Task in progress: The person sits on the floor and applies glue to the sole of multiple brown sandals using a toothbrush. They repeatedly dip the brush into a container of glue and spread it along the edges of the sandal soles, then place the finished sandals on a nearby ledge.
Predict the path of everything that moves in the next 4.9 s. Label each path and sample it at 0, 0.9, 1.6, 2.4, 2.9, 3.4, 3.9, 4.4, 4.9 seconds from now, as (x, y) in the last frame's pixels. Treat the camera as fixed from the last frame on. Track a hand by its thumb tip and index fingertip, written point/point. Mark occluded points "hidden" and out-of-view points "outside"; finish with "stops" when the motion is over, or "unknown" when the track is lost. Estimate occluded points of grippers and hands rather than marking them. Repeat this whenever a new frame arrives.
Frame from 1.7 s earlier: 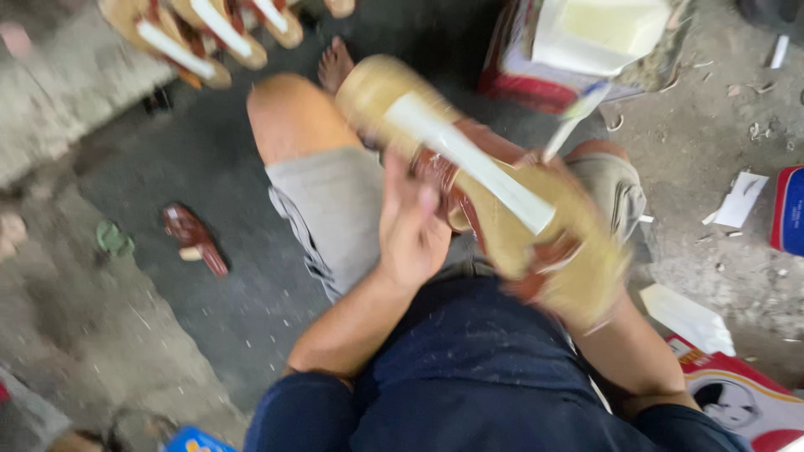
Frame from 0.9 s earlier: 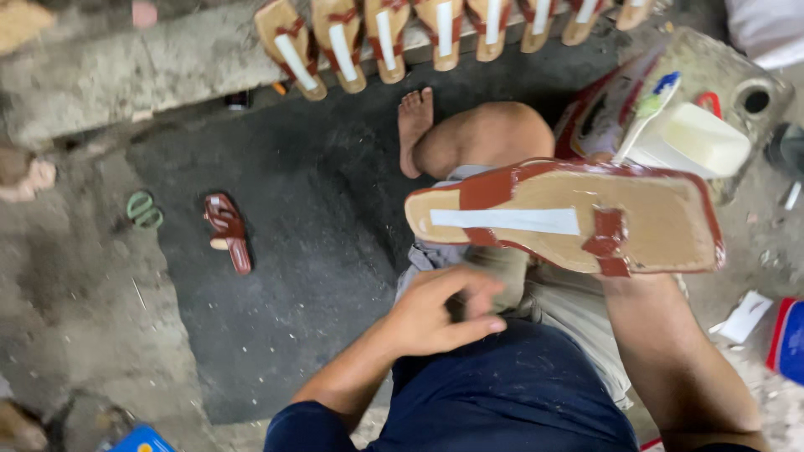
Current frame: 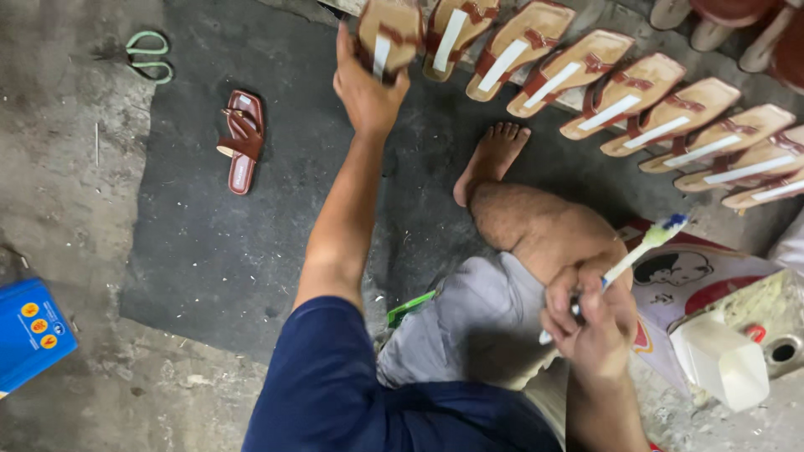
white and blue toothbrush: (618, 270) (628, 253) (613, 275) outside (696, 434) (732, 443) outside outside outside
brown sandal with tan sole: (387, 38) outside stops
brown sandal with tan sole: (242, 141) (242, 141) (336, 131) (634, 421) (638, 404) (613, 418) (662, 413) (692, 437) (672, 431)
left hand: (404, 70)/(343, 26) (389, 54)/(335, 26) (314, 142)/(312, 141) outside/(734, 396) outside/(697, 403) outside/(652, 425) outside/(691, 439) outside outside
right hand: (594, 298)/(589, 289) (596, 299)/(587, 290) (567, 306)/(576, 297) outside (683, 445)/(706, 451) (751, 342)/(749, 326) outside outside outside

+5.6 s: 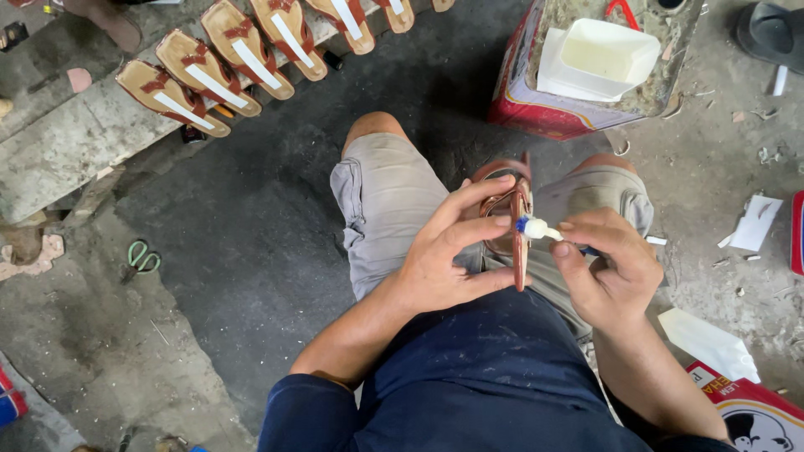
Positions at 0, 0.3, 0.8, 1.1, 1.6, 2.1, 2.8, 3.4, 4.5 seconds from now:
white and blue toothbrush: (553, 234) (549, 246) (592, 209) (593, 197) (579, 215) (550, 257) (550, 205) (693, 27) (537, 253)
brown sandal with tan sole: (519, 220) (512, 227) (506, 231) (533, 258) (529, 255) (513, 241) (485, 261) (473, 232) (481, 216)
left hand: (521, 283)/(506, 221) (522, 283)/(502, 194) (498, 248)/(494, 154) (506, 319)/(537, 192) (512, 309)/(531, 190) (500, 291)/(507, 166) (443, 274)/(490, 168) (461, 234)/(443, 163) (471, 237)/(445, 144)
right hand: (559, 241)/(569, 231) (555, 249)/(565, 238) (593, 228)/(605, 214) (596, 212)/(601, 198) (582, 221)/(589, 211) (560, 250)/(565, 238) (560, 214)/(566, 210) (619, 42)/(620, 40) (550, 245)/(549, 234)

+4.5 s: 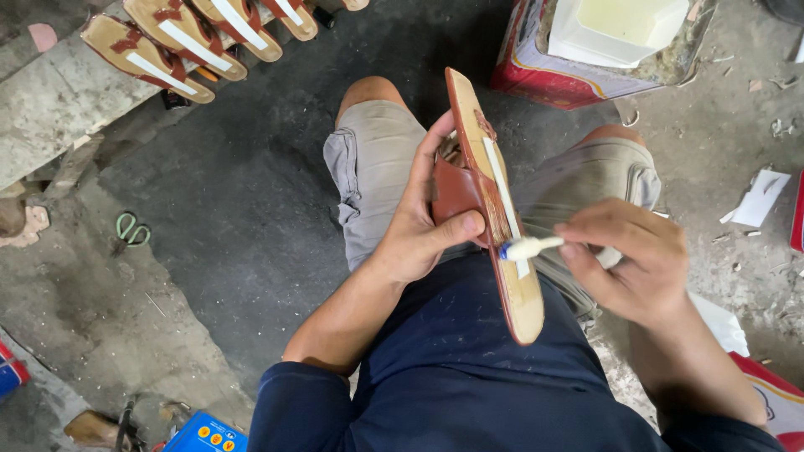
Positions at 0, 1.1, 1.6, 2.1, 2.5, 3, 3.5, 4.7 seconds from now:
white and blue toothbrush: (548, 244) (547, 227) (549, 239) (582, 311) (660, 195) (741, 7) (688, 77) (541, 240)
brown sandal with tan sole: (490, 205) (470, 186) (465, 183) (486, 173) (532, 149) (460, 178) (460, 165) (497, 175)
left hand: (479, 230)/(451, 122) (478, 211)/(414, 117) (468, 200)/(408, 108) (454, 161)/(428, 108) (523, 179)/(510, 118) (489, 216)/(445, 136) (480, 189)/(446, 139) (499, 200)/(489, 191)
right hand: (563, 235)/(562, 224) (573, 230)/(576, 221) (571, 237)/(577, 226) (549, 257)/(581, 248) (597, 189)/(623, 177) (654, 11)/(644, 3) (701, 83)/(696, 74) (558, 237)/(561, 229)

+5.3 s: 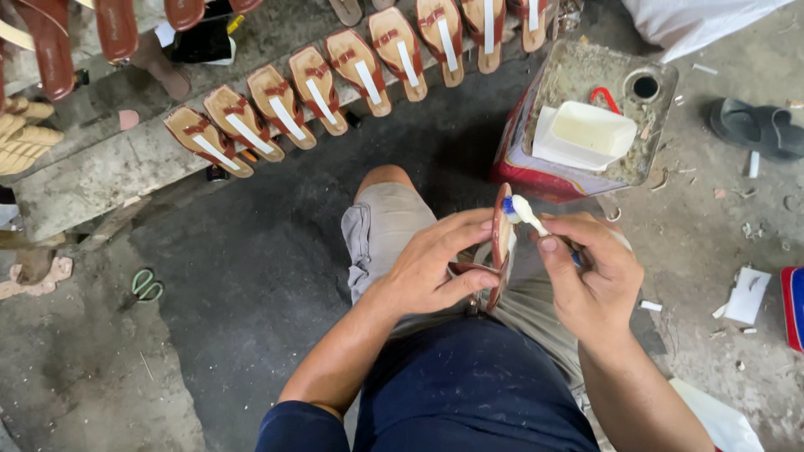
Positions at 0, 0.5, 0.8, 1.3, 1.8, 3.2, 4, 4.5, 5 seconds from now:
white and blue toothbrush: (538, 225) (546, 215) (533, 218) (524, 230) (520, 247) (500, 299) (493, 306) (498, 287) (637, 214)
brown sandal with tan sole: (499, 249) (485, 267) (465, 262) (446, 260) (443, 253) (437, 225) (432, 233) (442, 233) (501, 211)
left hand: (493, 285)/(491, 223) (487, 277)/(495, 202) (474, 256)/(485, 188) (458, 229)/(477, 183) (455, 219)/(476, 198) (442, 212)/(443, 163) (441, 203)/(446, 162) (449, 206)/(465, 175) (444, 181)/(481, 177)
right hand: (546, 239)/(548, 228) (561, 225)/(563, 215) (552, 224)/(554, 217) (540, 231)/(541, 226) (536, 248)/(535, 244) (509, 291)/(510, 284) (507, 300)/(509, 293) (519, 279)/(524, 278) (599, 240)/(590, 229)

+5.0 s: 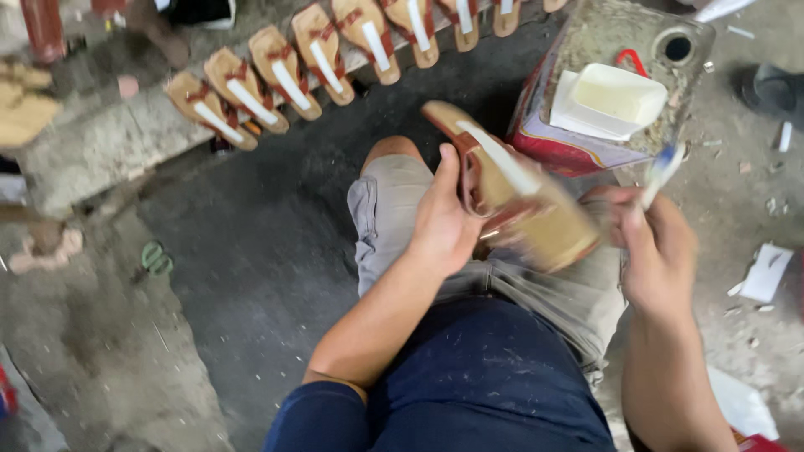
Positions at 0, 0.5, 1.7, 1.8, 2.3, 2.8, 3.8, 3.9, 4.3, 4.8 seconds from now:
white and blue toothbrush: (651, 191) (556, 224) (489, 118) (456, 109) (389, 141) (410, 142) (393, 157) (391, 162) (389, 173) (390, 186)
brown sandal with tan sole: (513, 188) (569, 220) (454, 222) (397, 213) (175, 154) (184, 149) (218, 151) stops
bunch of three brown sandals: hidden hidden hidden hidden hidden hidden hidden (58, 139) (48, 148) (12, 194)
left hand: (448, 157)/(487, 153) (565, 258)/(533, 175) (399, 249)/(348, 193) (360, 240)/(302, 202) (227, 166)/(169, 178) (233, 161)/(178, 173) unknown
right hand: (609, 218)/(600, 207) (571, 219)/(541, 201) (468, 177)/(481, 162) (444, 163)/(459, 159) (380, 177)/(395, 175) (402, 188)/(410, 179) (389, 196)/(398, 193) (387, 199)/(398, 197) (385, 206)/(397, 204) (382, 217)/(397, 217)

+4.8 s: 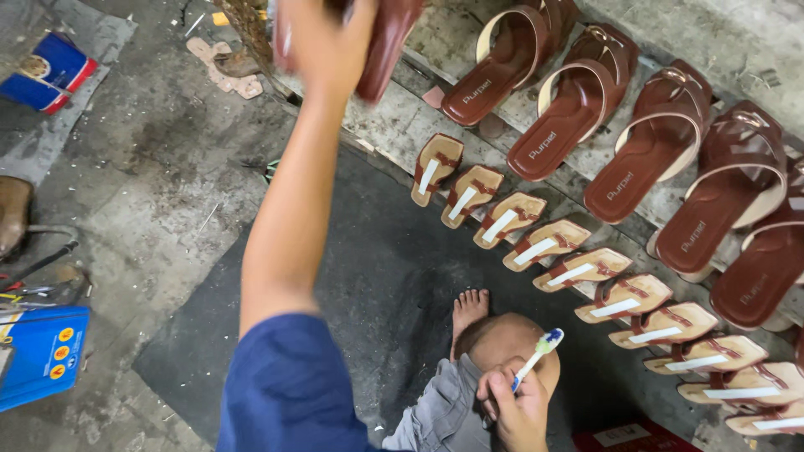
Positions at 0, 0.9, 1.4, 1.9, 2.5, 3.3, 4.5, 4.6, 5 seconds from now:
white and blue toothbrush: (528, 367) (528, 350) (529, 355) (568, 398) outside outside outside outside outside
bunch of three brown sandals: (352, 40) (374, 237) stops
brown sandal with tan sole: hidden hidden outside (380, 320) outside outside outside outside outside
brown strapped sandal: hidden hidden outside (319, 291) (352, 309) stops
left hand: outside outside (248, 25)/outside (358, 312)/(354, 292) outside outside outside outside outside
right hand: (495, 373)/(501, 385) (495, 366)/(500, 372) (492, 362)/(502, 372) (540, 396)/(541, 403) outside outside outside outside outside

